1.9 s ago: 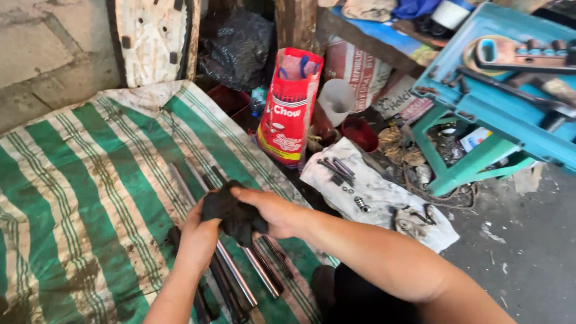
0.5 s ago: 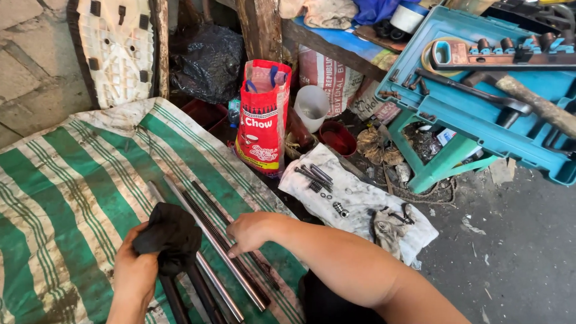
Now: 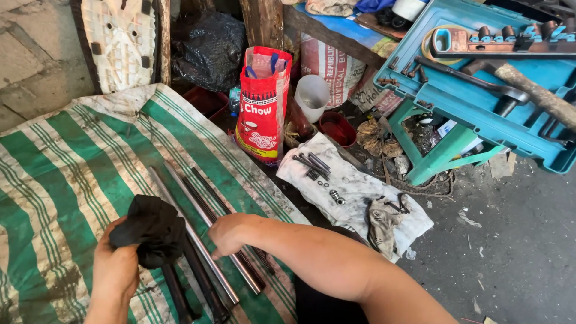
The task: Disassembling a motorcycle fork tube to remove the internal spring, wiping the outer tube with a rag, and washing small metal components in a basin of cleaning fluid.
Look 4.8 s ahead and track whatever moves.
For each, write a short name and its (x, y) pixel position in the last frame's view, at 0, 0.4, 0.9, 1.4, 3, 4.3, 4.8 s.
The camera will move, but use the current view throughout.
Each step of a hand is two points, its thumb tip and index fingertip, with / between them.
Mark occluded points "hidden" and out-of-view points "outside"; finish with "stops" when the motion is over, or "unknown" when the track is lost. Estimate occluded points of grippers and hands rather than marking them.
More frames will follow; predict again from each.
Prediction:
black rag: (151, 230) (163, 232) (200, 238) (221, 241) (297, 159) (517, 169) (399, 167)
left hand: (142, 224)/(131, 213) (154, 225)/(143, 218) unknown
right hand: (212, 261)/(213, 236) (206, 258)/(204, 236) (228, 234)/(229, 223) (247, 208)/(249, 203) outside unknown

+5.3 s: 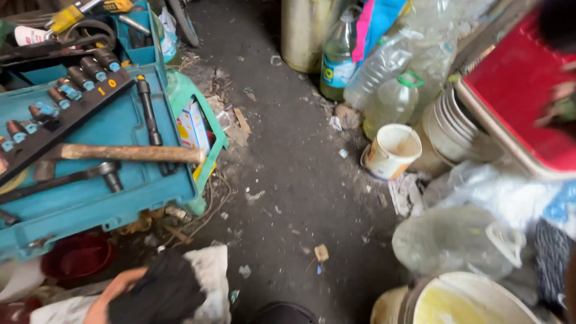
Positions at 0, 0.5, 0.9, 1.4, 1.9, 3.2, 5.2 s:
black rag: (162, 291) (212, 301) (154, 321) outside outside (307, 292) (226, 262)
dark gray plastic dipper with handle: (558, 22) (423, 284) outside outside outside (312, 284) (238, 262)
left hand: (154, 275)/(175, 266) (201, 319)/(196, 281) (155, 321)/(144, 296) outside outside/(108, 315) (270, 293)/(278, 287) (193, 285)/(202, 276)
right hand: outside/(556, 97) outside outside outside outside outside (319, 219)/(305, 196)

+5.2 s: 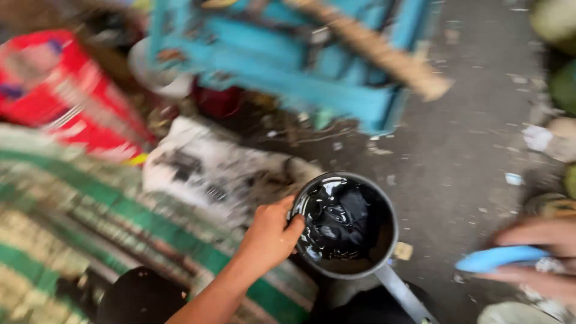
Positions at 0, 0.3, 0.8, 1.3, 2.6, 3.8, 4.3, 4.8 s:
black rag: (337, 221) (225, 230) (180, 232) (201, 240) (334, 245) (338, 242) (339, 245) (332, 244)
dark gray plastic dipper with handle: (344, 227) (223, 252) (162, 263) (190, 268) (337, 246) stops
blue soap bar: (500, 259) (219, 260) hidden hidden hidden hidden hidden hidden
left hand: (297, 218)/(307, 213) (192, 239)/(203, 232) (146, 257)/(159, 254) (171, 264)/(184, 258) (321, 254)/(315, 235) (337, 236)/(341, 245) (334, 237)/(340, 249) (341, 247)/(347, 252)
right hand: (489, 278)/(494, 241) (230, 257)/(225, 253) (188, 248)/(194, 241) (210, 261)/(211, 253) (327, 256)/(331, 247) (329, 240)/(344, 234) (338, 240)/(337, 243) (340, 239)/(340, 241)

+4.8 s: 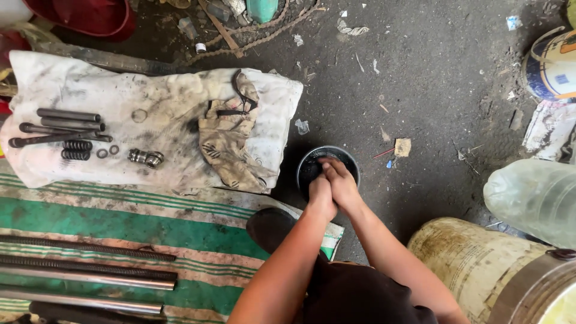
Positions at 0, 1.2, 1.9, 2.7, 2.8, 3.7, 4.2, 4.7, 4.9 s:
black rag: (317, 168) (321, 158) (320, 180) (328, 170) (333, 174) (328, 166) (308, 165) (329, 170) (326, 161)
blue soap bar: hidden hidden hidden hidden hidden hidden hidden (354, 171) (350, 160)
left hand: (329, 170)/(336, 172) (320, 161)/(329, 162) (315, 161)/(312, 162) (321, 150)/(328, 158) (328, 150)/(331, 155) (330, 141)/(322, 146) (295, 143)/(301, 170) (329, 161)/(323, 172) (318, 153)/(321, 151)
right hand: (323, 160)/(324, 162) (331, 150)/(322, 158) (327, 159)/(331, 153) (334, 173)/(326, 167) (341, 168)/(339, 163) (322, 185)/(332, 176) (317, 185)/(320, 182) (338, 179)/(350, 164) (329, 167)/(333, 156)

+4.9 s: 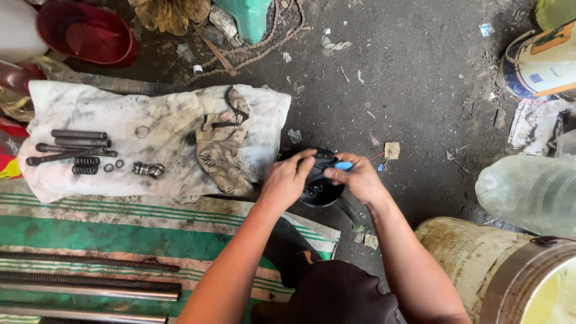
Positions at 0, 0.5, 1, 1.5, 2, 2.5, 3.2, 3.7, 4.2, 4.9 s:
black rag: (320, 167) (320, 171) (301, 158) (315, 167) (333, 170) (312, 168) (318, 160) (319, 168) (322, 160) (313, 174)
blue soap bar: (343, 166) (362, 162) (323, 158) (345, 176) (373, 161) (353, 162) (322, 165) (337, 157) hidden hidden
left hand: (310, 159)/(314, 158) (318, 184)/(320, 173) (309, 156)/(326, 156) (313, 178)/(316, 174) (309, 190)/(315, 183) (296, 175)/(321, 161) (278, 170)/(325, 157) (292, 185)/(319, 194) (291, 183)/(330, 173) (323, 173)/(319, 163)
right hand: (323, 174)/(327, 163) (367, 151)/(358, 141) (320, 160)/(321, 140) (330, 187)/(330, 173) (357, 154)/(359, 148) (319, 165)/(314, 144) (317, 170)/(321, 151) (329, 150)/(324, 151) (339, 145)/(325, 146) (330, 169)/(320, 160)

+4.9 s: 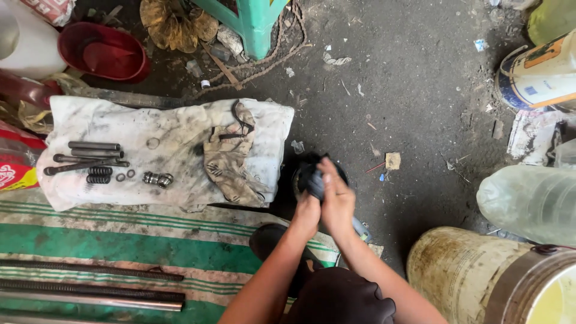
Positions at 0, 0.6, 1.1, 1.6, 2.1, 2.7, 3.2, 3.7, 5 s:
black rag: (311, 180) (317, 180) (323, 184) (325, 155) (309, 167) (313, 169) (311, 167) (299, 176) (302, 187)
blue soap bar: hidden (341, 198) (334, 196) (327, 194) (318, 191) (323, 190) (327, 189) hidden hidden
left hand: (321, 179)/(317, 170) (322, 192)/(322, 177) (297, 179)/(297, 173) (308, 172)/(316, 169) (307, 163)/(309, 170) (318, 167)/(326, 167) (310, 158)/(325, 167) (318, 190)/(313, 185) (299, 196)/(300, 182)
right hand: (327, 175)/(318, 166) (342, 183)/(339, 183) (331, 182)/(329, 178) (315, 164)/(326, 163) (312, 194)/(313, 174) (318, 163)/(313, 150) (320, 187)/(315, 170) (310, 180)/(314, 166) (310, 186)/(315, 170)

